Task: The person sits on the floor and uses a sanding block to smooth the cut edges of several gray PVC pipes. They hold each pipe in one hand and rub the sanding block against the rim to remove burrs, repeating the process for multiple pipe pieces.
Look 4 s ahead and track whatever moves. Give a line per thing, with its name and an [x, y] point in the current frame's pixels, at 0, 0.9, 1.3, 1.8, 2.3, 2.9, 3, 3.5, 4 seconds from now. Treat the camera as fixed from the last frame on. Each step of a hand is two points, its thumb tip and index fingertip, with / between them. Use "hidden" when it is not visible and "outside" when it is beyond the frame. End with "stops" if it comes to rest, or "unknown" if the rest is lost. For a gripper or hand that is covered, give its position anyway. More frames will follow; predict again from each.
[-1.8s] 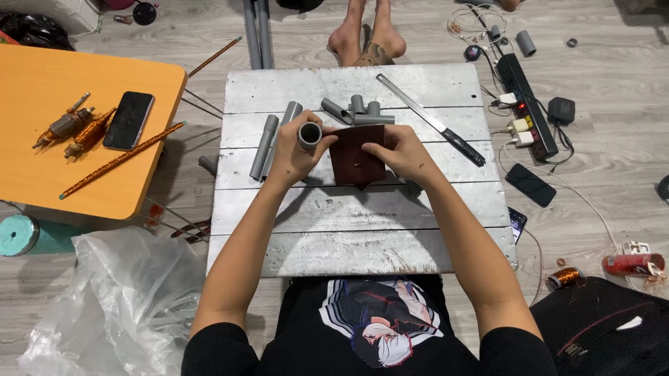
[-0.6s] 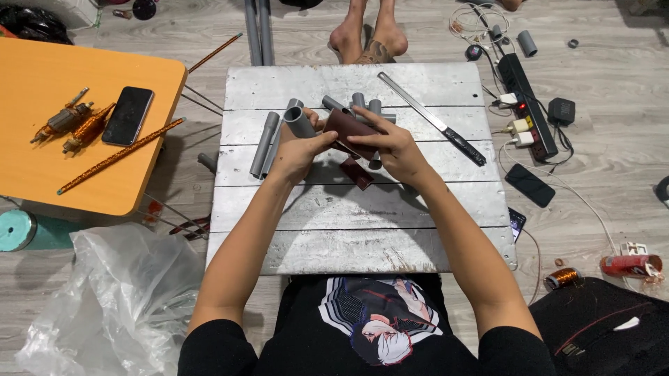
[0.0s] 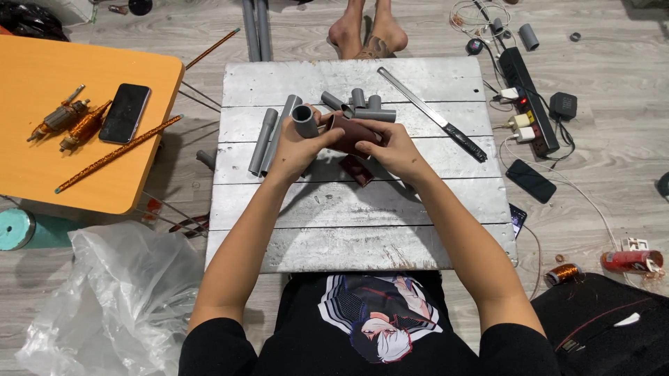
short gray PVC pipe: [304, 122] [303, 115] [331, 130] [331, 131] [331, 129] [327, 129] [345, 142] [334, 129] [326, 119]
large folded maroon sandpaper: [352, 136] [367, 110] [367, 117] [356, 129] [355, 126] [350, 131] [362, 128] [364, 116] [382, 117]
left hand: [349, 130]/[322, 125] [325, 109]/[322, 112] [349, 133]/[329, 120] [346, 134]/[335, 116] [349, 128]/[338, 118] [344, 130]/[338, 119] [361, 146]/[357, 132] [347, 142]/[342, 116] [344, 132]/[329, 105]
right hand: [357, 147]/[354, 121] [373, 127]/[375, 117] [372, 133]/[369, 117] [362, 146]/[360, 103] [362, 149]/[354, 112] [356, 144]/[348, 108] [369, 141]/[361, 103] [362, 139]/[352, 119] [363, 137]/[350, 122]

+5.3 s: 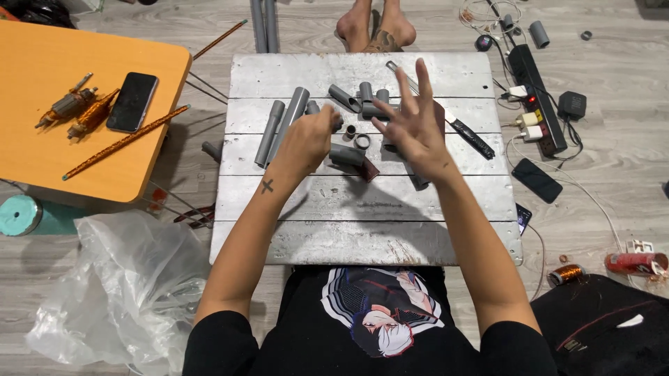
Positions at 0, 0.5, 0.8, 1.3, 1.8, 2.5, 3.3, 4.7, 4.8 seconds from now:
short gray PVC pipe: [346, 156] [346, 156] [346, 156] [346, 156] [346, 156] [346, 156] [348, 163] [335, 139] [334, 138]
left hand: [336, 117]/[330, 123] [336, 174]/[354, 142] [354, 152]/[368, 116] [362, 153]/[366, 136] [358, 150]/[363, 128] [355, 149]/[361, 119] [350, 174]/[350, 153] [346, 146]/[347, 125] [345, 147]/[346, 123]
right hand: [384, 126]/[422, 61] [505, 160]/[470, 95] [641, 199]/[561, 228] outside/[444, 359] outside/[450, 352] outside/[430, 366] outside/[432, 371] [378, 146]/[372, 117] [382, 139]/[372, 118]

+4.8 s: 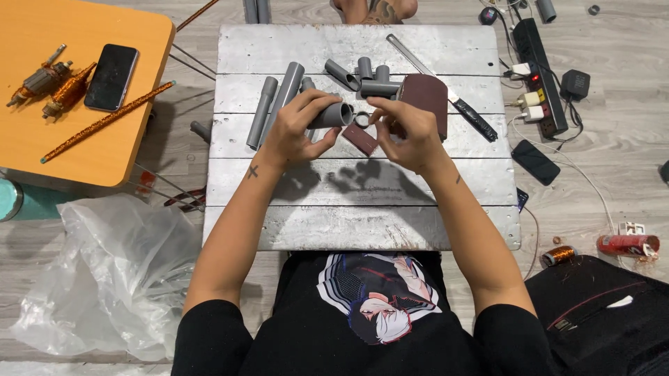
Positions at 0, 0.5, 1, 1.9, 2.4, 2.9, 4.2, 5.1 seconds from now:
short gray PVC pipe: [328, 117] [332, 117] [324, 114] [320, 96] [333, 109] [334, 108] [342, 143] [346, 120]
small maroon sandpaper piece: [360, 140] [358, 137] [374, 125] [353, 112] [357, 108] [360, 114] [373, 101] [379, 102]
left hand: [339, 126]/[341, 101] [342, 125]/[341, 101] [338, 123]/[337, 98] [336, 101]/[326, 80] [348, 116]/[341, 96] [348, 117]/[340, 96] [359, 153]/[352, 126] [354, 128]/[355, 102]
right hand: [378, 119]/[369, 96] [365, 141]/[380, 132] [368, 122]/[367, 119] [365, 123]/[360, 88] [363, 119]/[353, 87] [371, 120]/[354, 87] [389, 113]/[365, 95] [381, 110]/[373, 82]

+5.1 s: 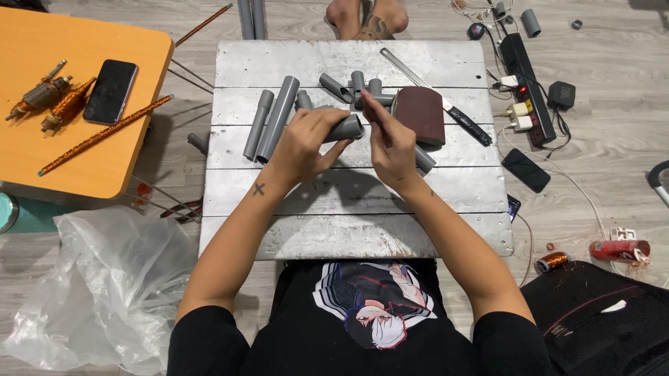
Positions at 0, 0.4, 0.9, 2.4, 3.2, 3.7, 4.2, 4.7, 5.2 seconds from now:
short gray PVC pipe: [341, 128] [339, 125] [334, 125] [334, 123] [329, 130] [327, 131] [322, 127] [327, 130] [335, 126]
small maroon sandpaper piece: [371, 111] [359, 115] [368, 103] [354, 112] [351, 118] [353, 116] [344, 117] [344, 116] [350, 116]
left hand: [348, 136]/[349, 112] [346, 133]/[345, 109] [347, 133]/[342, 108] [351, 133]/[344, 110] [346, 138]/[343, 122] [346, 139]/[343, 122] [340, 137]/[338, 119] [346, 140]/[346, 120] [349, 133]/[343, 109]
right hand: [374, 119]/[366, 93] [363, 137]/[355, 100] [383, 120]/[374, 82] [371, 131]/[353, 100] [371, 135]/[348, 104] [373, 131]/[351, 106] [365, 138]/[344, 111] [363, 133]/[345, 109] [363, 137]/[348, 105]

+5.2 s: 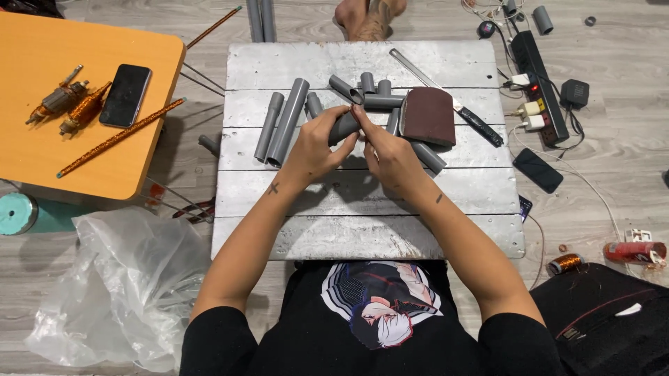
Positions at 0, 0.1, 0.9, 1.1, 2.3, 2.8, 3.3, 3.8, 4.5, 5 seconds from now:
short gray PVC pipe: [343, 126] [345, 126] [348, 131] [352, 138] [358, 147] [353, 139] [305, 105] [319, 135] [341, 191] [340, 137]
small maroon sandpaper piece: [359, 117] [359, 118] [364, 118] [361, 118] [362, 120] [358, 116] [357, 122] [353, 136] [355, 126] [373, 117]
left hand: [357, 133]/[351, 110] [358, 134]/[351, 110] [360, 142]/[352, 118] [364, 147]/[355, 124] [370, 159]/[363, 140] [365, 151]/[356, 133] [327, 108]/[316, 92] [334, 155]/[335, 121] [349, 219]/[363, 176] [354, 144]/[351, 125]
right hand: [371, 138]/[356, 106] [370, 137]/[356, 104] [369, 145]/[361, 106] [368, 148]/[360, 106] [371, 152]/[359, 108] [372, 147]/[358, 105] [374, 146]/[359, 102] [374, 144]/[349, 121] [368, 148]/[350, 115] [381, 134]/[372, 96]

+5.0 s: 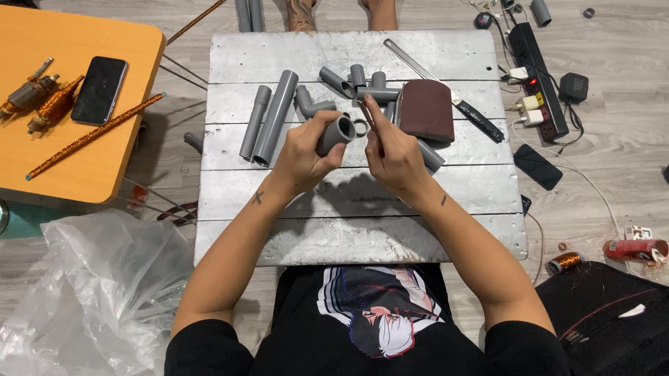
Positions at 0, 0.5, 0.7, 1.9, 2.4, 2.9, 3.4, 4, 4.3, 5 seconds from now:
short gray PVC pipe: [333, 135] [333, 127] [335, 127] [325, 123] [330, 124] [329, 123] [329, 123] [332, 126] [333, 125] [326, 120]
small maroon sandpaper piece: [367, 114] [354, 118] [356, 116] [357, 126] [362, 120] [371, 120] [377, 118] [357, 126] [358, 128] [353, 123]
left hand: [347, 142]/[344, 122] [350, 138]/[340, 113] [350, 138]/[341, 116] [343, 133]/[332, 108] [346, 130]/[338, 107] [342, 128]/[339, 106] [344, 128]/[341, 105] [347, 134]/[339, 112] [349, 133]/[339, 113] [344, 130]/[335, 107]
right hand: [376, 130]/[366, 92] [368, 137]/[347, 103] [369, 132]/[350, 98] [377, 140]/[346, 114] [374, 135]/[349, 112] [373, 130]/[353, 115] [376, 126]/[358, 112] [361, 135]/[345, 101] [363, 134]/[347, 99] [362, 135]/[342, 104]

